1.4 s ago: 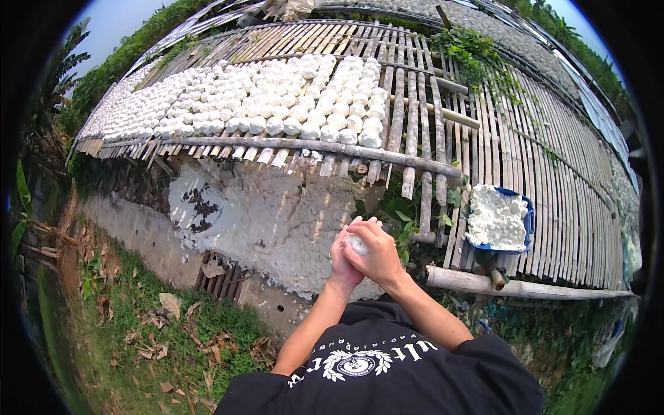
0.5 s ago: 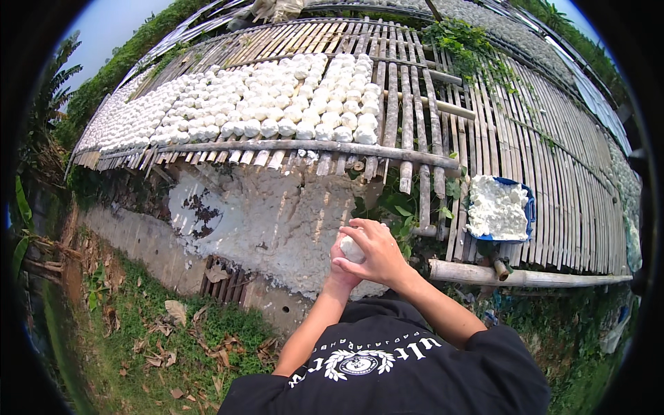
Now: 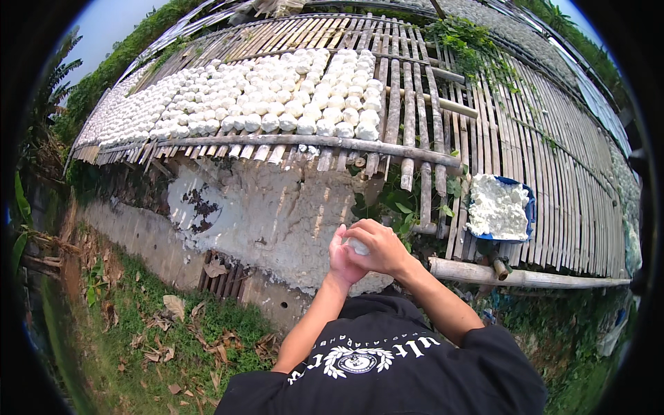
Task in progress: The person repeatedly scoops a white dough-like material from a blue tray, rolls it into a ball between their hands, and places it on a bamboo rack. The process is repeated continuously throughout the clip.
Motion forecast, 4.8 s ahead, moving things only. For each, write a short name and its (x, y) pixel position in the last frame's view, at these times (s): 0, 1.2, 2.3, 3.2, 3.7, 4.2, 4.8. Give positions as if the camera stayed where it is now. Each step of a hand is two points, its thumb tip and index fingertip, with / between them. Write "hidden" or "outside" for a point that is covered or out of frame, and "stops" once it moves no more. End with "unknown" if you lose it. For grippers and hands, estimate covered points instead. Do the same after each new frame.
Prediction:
white dough ball: (358, 246) (361, 245) (432, 130) (376, 78) stops
left hand: (352, 227)/(377, 222) (351, 219)/(378, 213) (403, 154)/(394, 142) (402, 159)/(396, 149) (385, 151)/(383, 143) stops
right hand: (346, 256)/(344, 238) (357, 246)/(353, 233) (432, 124)/(432, 124) (400, 74)/(404, 65) (498, 229)/(510, 224) (479, 227)/(493, 220) (486, 226)/(495, 224)

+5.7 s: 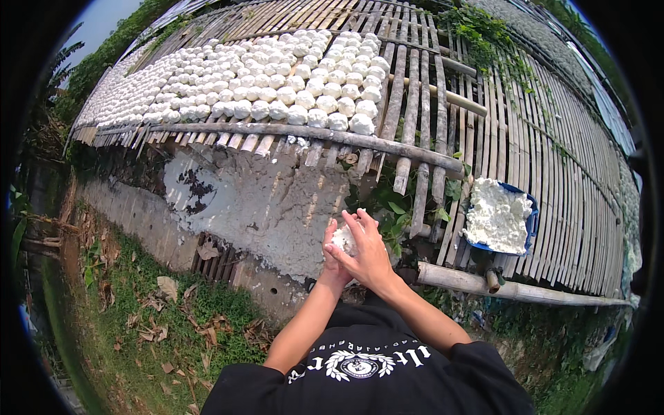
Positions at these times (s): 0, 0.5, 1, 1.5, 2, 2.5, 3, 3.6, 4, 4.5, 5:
white dough ball: (343, 241) (337, 226) (328, 243) (335, 240) (338, 242) (337, 255) (341, 242) (340, 241) (344, 241) (342, 249) (346, 242)
left hand: (327, 221)/(359, 215) (311, 220)/(329, 204) (307, 224)/(340, 216) (317, 219)/(347, 212) (320, 227)/(349, 221) (326, 228)/(355, 224) (320, 227)/(347, 219) (325, 225)/(351, 214) (330, 223)/(356, 218) (331, 224)/(361, 220) (330, 225)/(356, 218)
right hand: (331, 250)/(346, 221) (323, 230)/(339, 205) (320, 252)/(316, 227) (328, 243)/(330, 213) (325, 253)/(330, 225) (327, 262)/(325, 237) (332, 247)/(334, 230) (330, 246)/(333, 223) (331, 250)/(330, 231) (331, 255)/(330, 238) (334, 250)/(334, 230)

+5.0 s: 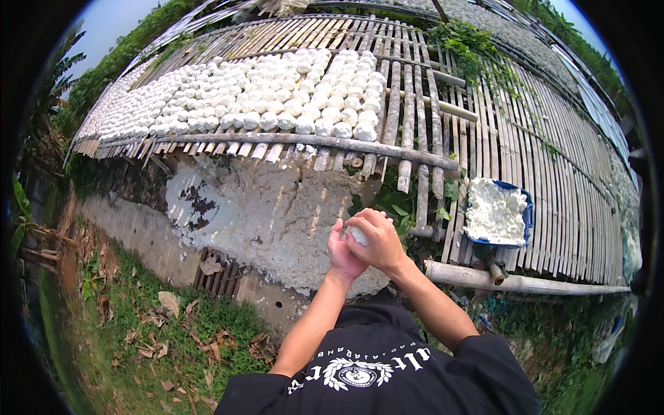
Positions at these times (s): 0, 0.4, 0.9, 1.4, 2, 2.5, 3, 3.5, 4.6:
white dough ball: (358, 234) (357, 244) (358, 244) (356, 231) (363, 218) (367, 216) (447, 167) (422, 112) (377, 71)
left hand: (341, 222)/(365, 214) (350, 217)/(379, 213) (338, 217)/(368, 212) (344, 208)/(372, 198) (347, 192)/(376, 187) (356, 191)/(385, 189) (411, 139)/(413, 160) (409, 162)/(402, 149) (400, 160)/(396, 149)
right hand: (348, 240)/(348, 221) (348, 253)/(341, 235) (349, 252)/(346, 232) (345, 236)/(351, 225) (356, 223)/(357, 200) (365, 232)/(358, 200) (461, 152)/(447, 152) (427, 103)/(422, 107) (482, 208)/(482, 207)

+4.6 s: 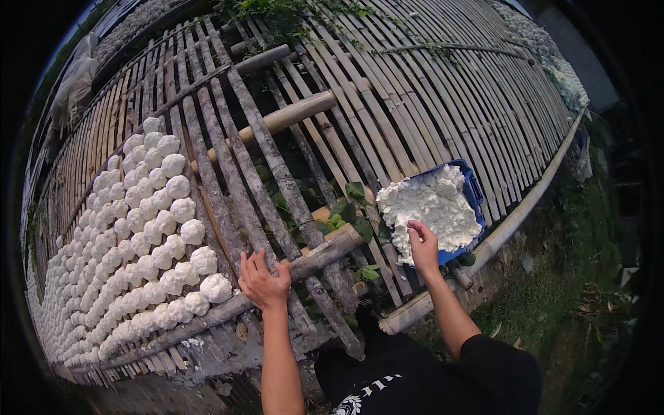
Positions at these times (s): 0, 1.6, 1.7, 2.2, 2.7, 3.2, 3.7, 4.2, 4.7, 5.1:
white dough ball: hidden hidden hidden hidden (421, 236) (430, 288) (333, 398) (293, 404) outside outside
left hand: (277, 265)/(261, 252) (252, 264)/(241, 249) (253, 262)/(242, 248) (265, 252)/(244, 241) (333, 375)/(323, 368) (423, 320)/(403, 295) (297, 401)/(312, 373) (273, 408)/(278, 389) (275, 409)/(279, 392) (279, 408)/(293, 396)
right hand: (410, 228)/(409, 223) (418, 236)/(426, 222) (413, 240)/(417, 228) (457, 208)/(445, 207) (416, 248)/(417, 230) (431, 293)/(426, 281) (345, 414)/(318, 403) outside/(276, 405) outside outside

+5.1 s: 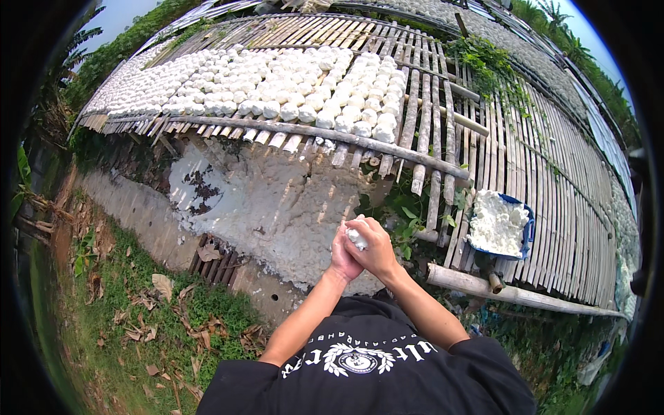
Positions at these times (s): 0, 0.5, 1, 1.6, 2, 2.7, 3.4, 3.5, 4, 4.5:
white dough ball: (357, 238) (384, 230) (403, 234) (402, 238) (401, 240) (407, 229) (406, 229) (405, 235) (402, 227) (409, 215)
left hand: (342, 219)/(366, 218) (365, 210)/(392, 213) (380, 218)/(402, 223) (372, 216)/(396, 217) (374, 220)/(398, 223) (373, 214)/(399, 217) (375, 213)/(402, 216) (375, 213)/(401, 214) (369, 215)/(390, 211) (379, 209)/(399, 210)
right hand: (344, 244)/(346, 224) (361, 240)/(375, 207) (373, 242)/(380, 220) (372, 247)/(376, 226) (372, 245)/(377, 227) (380, 233)/(385, 213) (376, 239)/(378, 220) (375, 243)/(374, 226) (374, 237)/(375, 217) (383, 228)/(385, 210)

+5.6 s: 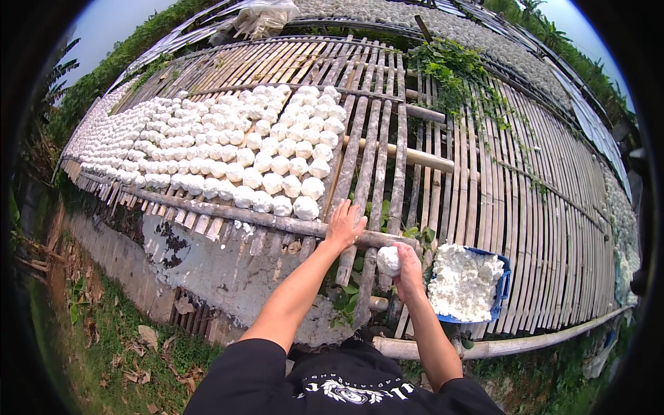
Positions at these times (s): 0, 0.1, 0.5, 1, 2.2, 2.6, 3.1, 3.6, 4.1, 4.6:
white dough ball: (389, 260) (397, 250) (368, 147) (341, 107) stops
white dough lump: hidden hidden hidden hidden hidden hidden (461, 283) (445, 305) (468, 298) (318, 351)
left hand: (365, 220)/(355, 205) (360, 219)/(351, 203) (360, 233)/(350, 211) (362, 238)/(352, 217) (327, 216)/(327, 201) (329, 216)/(328, 203) (331, 216)/(330, 203) (331, 215)/(329, 202) (344, 214)/(341, 198) (308, 318)/(336, 319)
right hand: (400, 244)/(393, 244) (410, 243)/(399, 236) (366, 144)/(373, 139) (336, 103)/(344, 97) (451, 282)/(468, 269) (433, 291)/(458, 270) (459, 288)/(464, 273) (426, 311)/(442, 297) (463, 298)/(467, 288) (328, 377)/(318, 355)

